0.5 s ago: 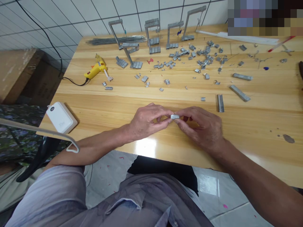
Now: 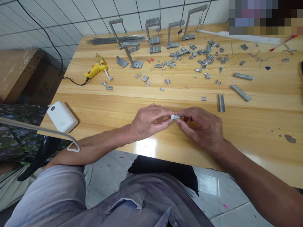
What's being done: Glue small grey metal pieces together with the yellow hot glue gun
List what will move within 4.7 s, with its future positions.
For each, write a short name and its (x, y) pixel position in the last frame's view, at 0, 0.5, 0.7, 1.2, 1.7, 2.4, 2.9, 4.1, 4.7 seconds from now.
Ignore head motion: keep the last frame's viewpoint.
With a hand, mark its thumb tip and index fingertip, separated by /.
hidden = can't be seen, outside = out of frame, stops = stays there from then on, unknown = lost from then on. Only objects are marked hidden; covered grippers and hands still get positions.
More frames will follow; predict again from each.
left hand: (173, 119)/(175, 118) (172, 116)/(174, 114) (175, 119)/(177, 113) (176, 119)/(176, 116) (175, 120)/(175, 117) (180, 118)/(171, 114) (177, 117)/(171, 115) (178, 117)/(177, 109) (178, 118)/(176, 114)
right hand: (177, 118)/(173, 118) (177, 117)/(176, 114) (180, 115)/(178, 115) (178, 117)/(177, 116) (178, 118)/(176, 118) (178, 115)/(179, 116) (175, 117)/(177, 118) (179, 114)/(180, 115) (179, 116)/(178, 116)

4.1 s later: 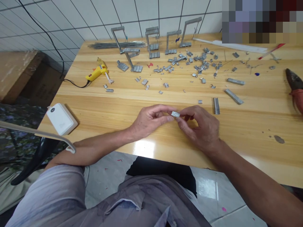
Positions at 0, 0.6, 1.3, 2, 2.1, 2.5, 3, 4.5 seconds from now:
left hand: (176, 119)/(175, 111) (176, 120)/(174, 116) (177, 120)/(178, 116) (176, 120)/(177, 117) (176, 120)/(176, 117) (175, 120)/(175, 116) (176, 117)/(170, 116) (173, 119)/(173, 116)

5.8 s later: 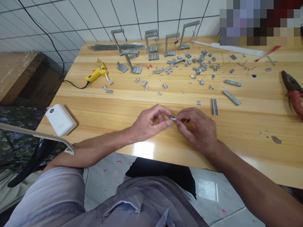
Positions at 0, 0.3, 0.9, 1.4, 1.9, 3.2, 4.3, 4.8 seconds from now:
left hand: (173, 122)/(169, 117) (172, 120)/(169, 117) (171, 120)/(170, 119) (173, 120)/(169, 116) (171, 121)/(169, 120) (171, 121)/(171, 118) (175, 120)/(167, 119) (171, 117)/(169, 114)

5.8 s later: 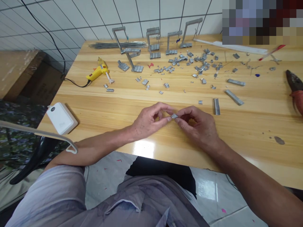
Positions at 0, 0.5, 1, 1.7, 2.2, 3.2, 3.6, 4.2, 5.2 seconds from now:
small grey metal staple piece: (174, 116) (173, 118) (173, 119) (173, 119) (178, 113) (178, 104) (184, 95) (190, 95) (185, 98)
yellow hot glue gun: (100, 70) (100, 70) (100, 70) (100, 70) (100, 70) (102, 67) (67, 27) (148, 99) (153, 103)
left hand: (172, 118)/(172, 113) (173, 117)/(171, 120) (176, 119)/(170, 119) (178, 120)/(169, 121) (164, 101)/(152, 111) (107, 72)/(101, 69) (79, 40)/(79, 43) (154, 104)/(151, 106) (164, 110)/(161, 107)
right hand: (176, 118)/(176, 117) (174, 120)/(174, 116) (174, 122)/(173, 118) (175, 121)/(173, 117) (179, 115)/(178, 113) (180, 106)/(179, 103) (184, 99)/(184, 94) (188, 99)/(188, 93) (183, 101)/(183, 97)

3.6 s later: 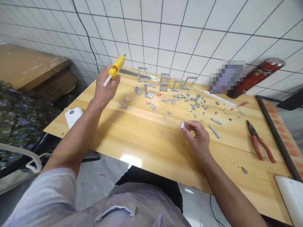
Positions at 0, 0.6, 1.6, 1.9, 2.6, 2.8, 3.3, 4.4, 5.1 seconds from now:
yellow hot glue gun: (116, 67) (156, 122) (159, 126) (159, 126) (157, 125) (158, 126) (157, 126) (158, 127) (158, 129)
left hand: (120, 74)/(116, 74) (161, 127)/(157, 127) (168, 133)/(164, 129) (167, 134)/(164, 130) (166, 132)/(162, 130) (166, 133)/(163, 131) (165, 133)/(162, 131) (166, 134)/(162, 132) (165, 135)/(161, 134)

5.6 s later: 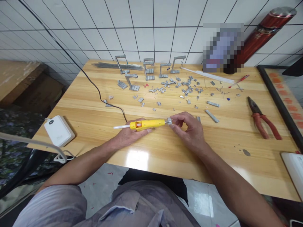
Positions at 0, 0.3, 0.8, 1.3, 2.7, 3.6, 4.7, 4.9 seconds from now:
small grey metal staple piece: (169, 121) (169, 121) (169, 121) (169, 121) (172, 120) (174, 121) (176, 122) (176, 122)
left hand: (154, 130)/(151, 129) (155, 129)/(151, 128) (154, 130)/(151, 128) (154, 130)/(151, 128) (152, 127)/(149, 125) (154, 133)/(152, 130) (154, 135)/(147, 134) (154, 135)/(148, 134)
right hand: (170, 123)/(169, 120) (171, 123)/(170, 120) (171, 123)/(169, 120) (171, 123)/(170, 120) (171, 124)/(170, 120) (173, 125)/(172, 118) (177, 125)/(172, 120) (178, 125)/(173, 120)

